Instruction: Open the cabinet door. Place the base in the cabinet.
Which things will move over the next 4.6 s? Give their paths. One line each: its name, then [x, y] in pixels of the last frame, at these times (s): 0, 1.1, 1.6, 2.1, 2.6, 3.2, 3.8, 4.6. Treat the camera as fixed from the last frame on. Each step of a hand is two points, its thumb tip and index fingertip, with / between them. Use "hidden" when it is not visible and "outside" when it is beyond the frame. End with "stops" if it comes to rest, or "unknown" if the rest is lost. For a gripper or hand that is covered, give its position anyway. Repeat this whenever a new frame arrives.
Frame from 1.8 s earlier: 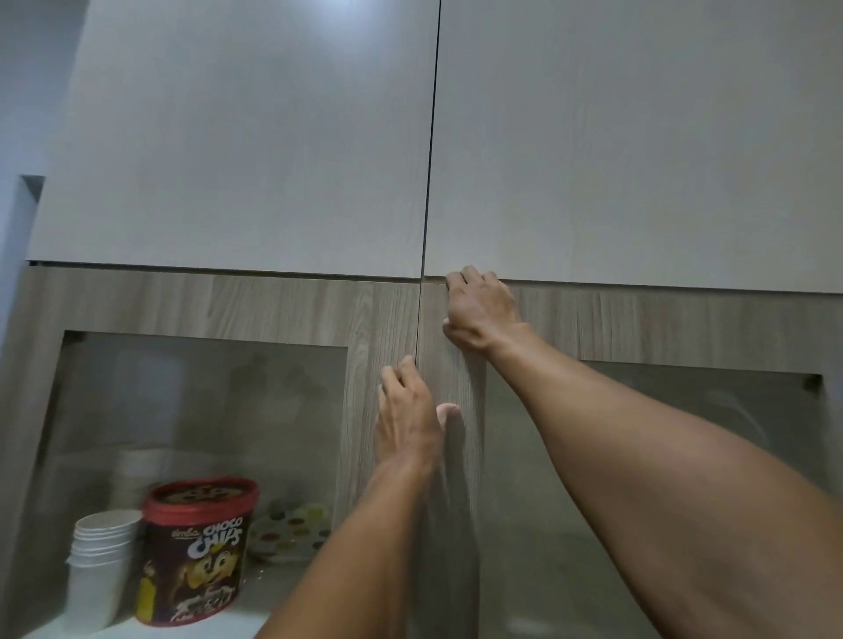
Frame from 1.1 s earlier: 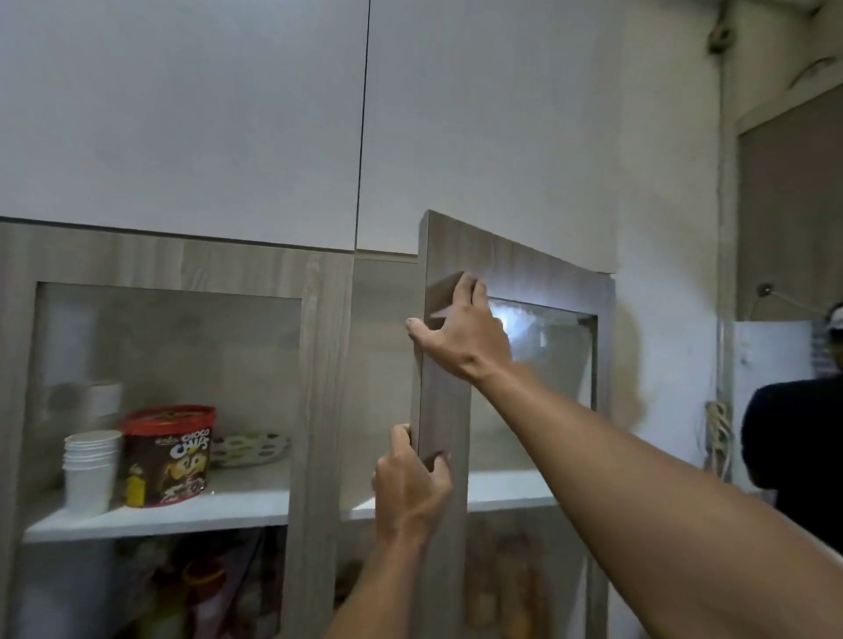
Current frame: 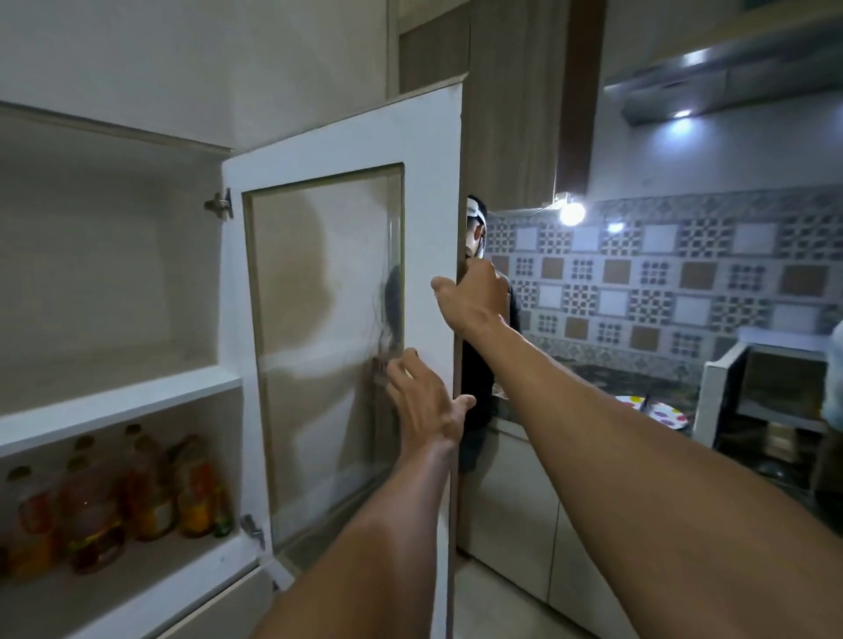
wood-framed glass cabinet door: [336, 382] [367, 370] stops
left hand: [475, 394]/[417, 354] [338, 355]/[305, 321] outside unknown
right hand: [439, 277]/[452, 274] [352, 294]/[362, 272] outside outside outside unknown

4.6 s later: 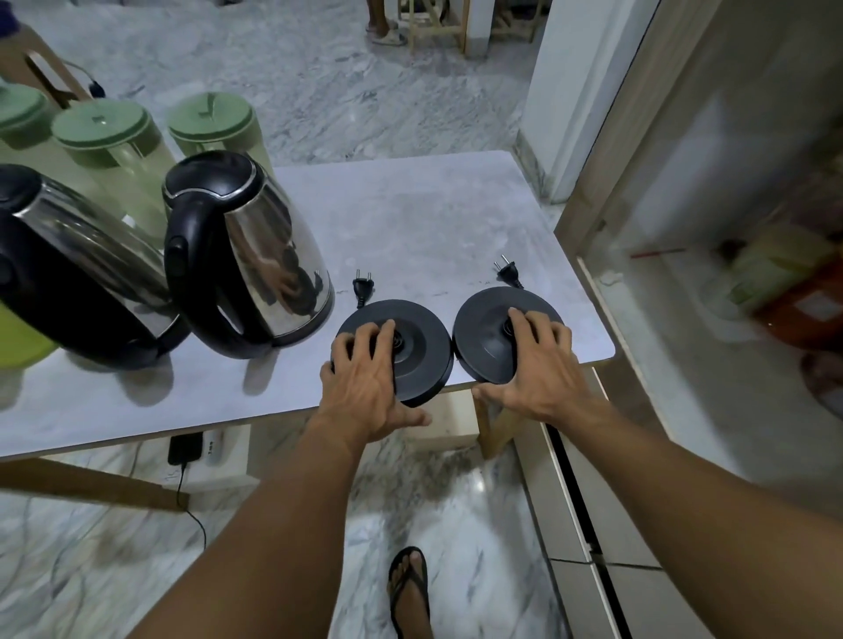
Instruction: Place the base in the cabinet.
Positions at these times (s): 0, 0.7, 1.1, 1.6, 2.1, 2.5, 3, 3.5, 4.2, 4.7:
round black kettle base: [394, 350] [393, 367] [391, 369] [411, 302] outside hidden hidden hidden hidden hidden
round black kettle base: [507, 335] [510, 346] [510, 344] [584, 277] outside hidden hidden hidden hidden hidden
left hand: [432, 415]/[388, 320] [431, 428]/[391, 339] [424, 431]/[395, 339] [445, 384]/[416, 246] [656, 292]/outside unknown
right hand: [470, 386]/[514, 308] [483, 397]/[511, 329] [483, 398]/[509, 327] [527, 349]/[570, 260] outside unknown

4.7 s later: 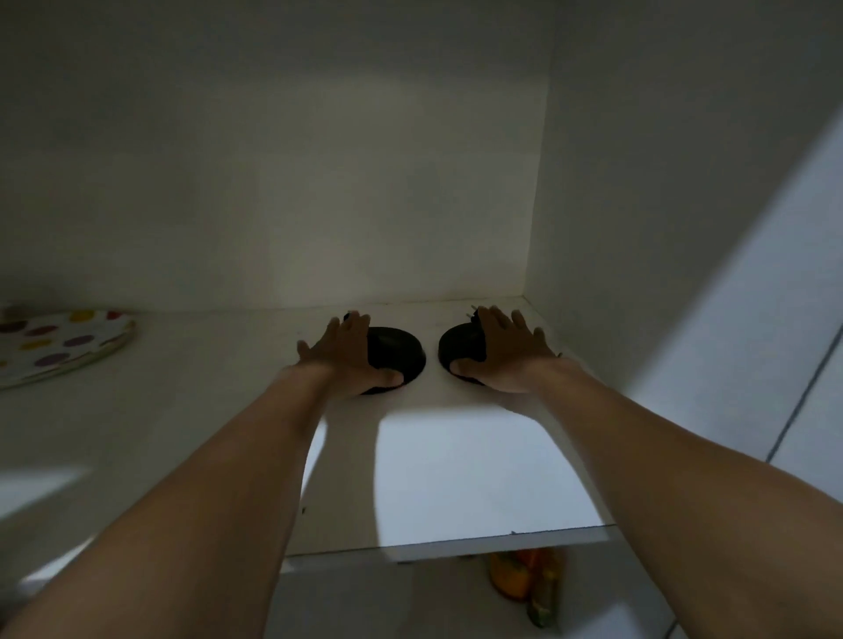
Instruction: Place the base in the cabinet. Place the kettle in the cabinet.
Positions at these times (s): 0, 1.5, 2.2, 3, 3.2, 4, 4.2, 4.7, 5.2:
round black kettle base: [375, 358] hidden hidden [377, 376] stops
round black kettle base: [487, 353] hidden hidden [497, 373] stops
steel kettle with black handle: hidden hidden hidden hidden hidden [331, 387] [396, 317] [376, 289] [380, 290]
steel kettle with black handle: hidden hidden hidden hidden hidden [657, 345] [609, 293] [524, 284] [506, 290]

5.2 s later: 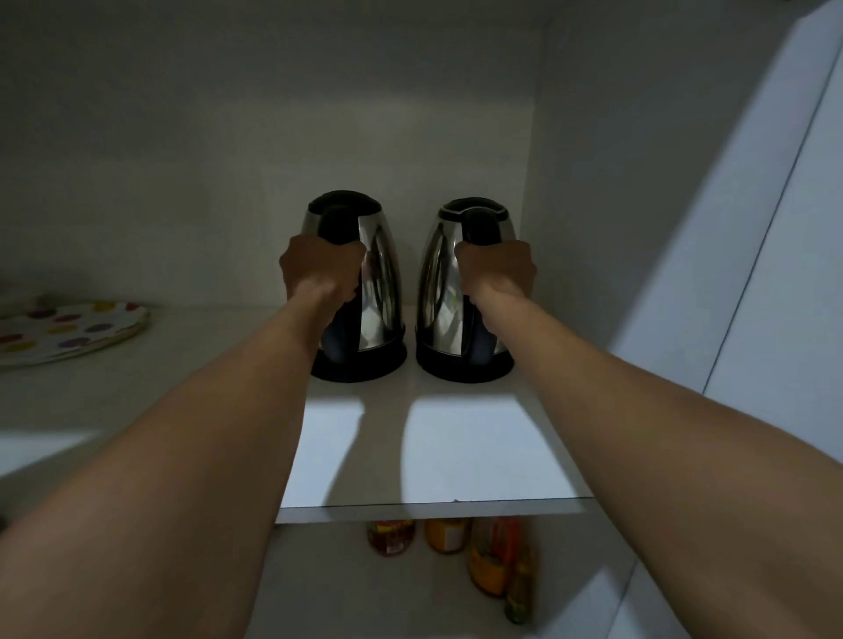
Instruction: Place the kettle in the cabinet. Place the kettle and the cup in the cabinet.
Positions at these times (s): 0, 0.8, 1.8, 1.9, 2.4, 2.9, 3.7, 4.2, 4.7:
round black kettle base: [358, 368] [356, 366] [397, 331] [405, 331] [400, 332] [349, 360] stops
round black kettle base: [465, 369] [449, 366] [460, 334] [464, 331] [465, 333] [462, 361] hidden hidden hidden
steel kettle with black handle: [352, 283] [328, 283] [368, 260] [372, 259] [378, 260] stops
steel kettle with black handle: [468, 287] [459, 286] [470, 266] [475, 264] [477, 263] [496, 204] stops
left hand: [354, 249]/[351, 265] [357, 293]/[342, 289] [392, 310]/[371, 296] [399, 307]/[377, 295] [398, 322]/[366, 303] [235, 404]/[175, 338] unknown
right hand: [466, 248]/[476, 263] [458, 310]/[477, 310] [464, 311]/[489, 309] [469, 309]/[494, 308] [468, 333]/[510, 326] [319, 381]/[363, 345] unknown

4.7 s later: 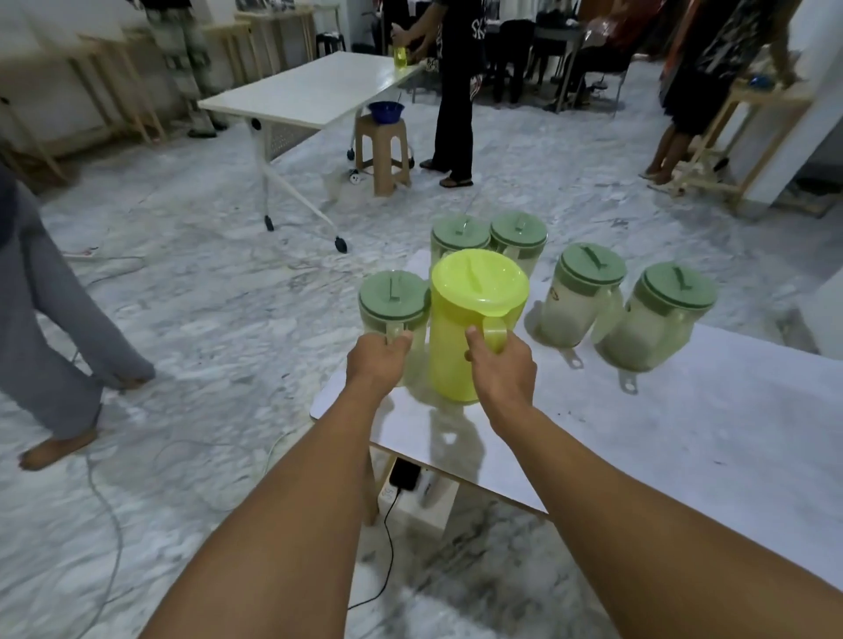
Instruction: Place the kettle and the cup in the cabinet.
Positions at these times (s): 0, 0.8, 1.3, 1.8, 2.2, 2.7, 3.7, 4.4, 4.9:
small clear jug with green lid: [395, 323] outside hidden hidden hidden hidden hidden hidden hidden

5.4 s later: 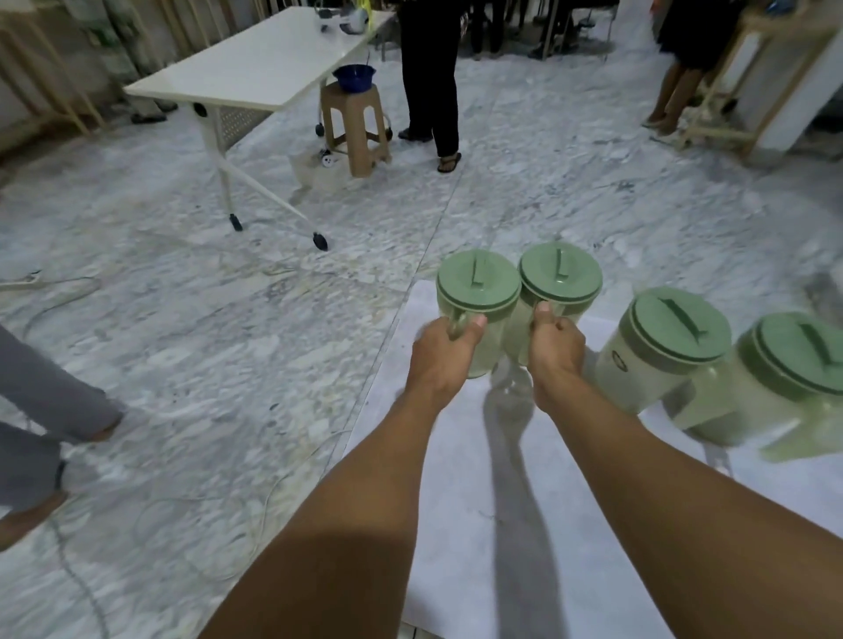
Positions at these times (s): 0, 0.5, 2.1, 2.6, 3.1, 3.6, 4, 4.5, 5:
small clear jug with green lid: [553, 300] [604, 297] hidden hidden hidden hidden hidden hidden hidden
left hand: [477, 313]/[470, 336] [506, 296]/[491, 329] unknown
right hand: [546, 303]/[535, 323] [655, 302]/[611, 327] unknown

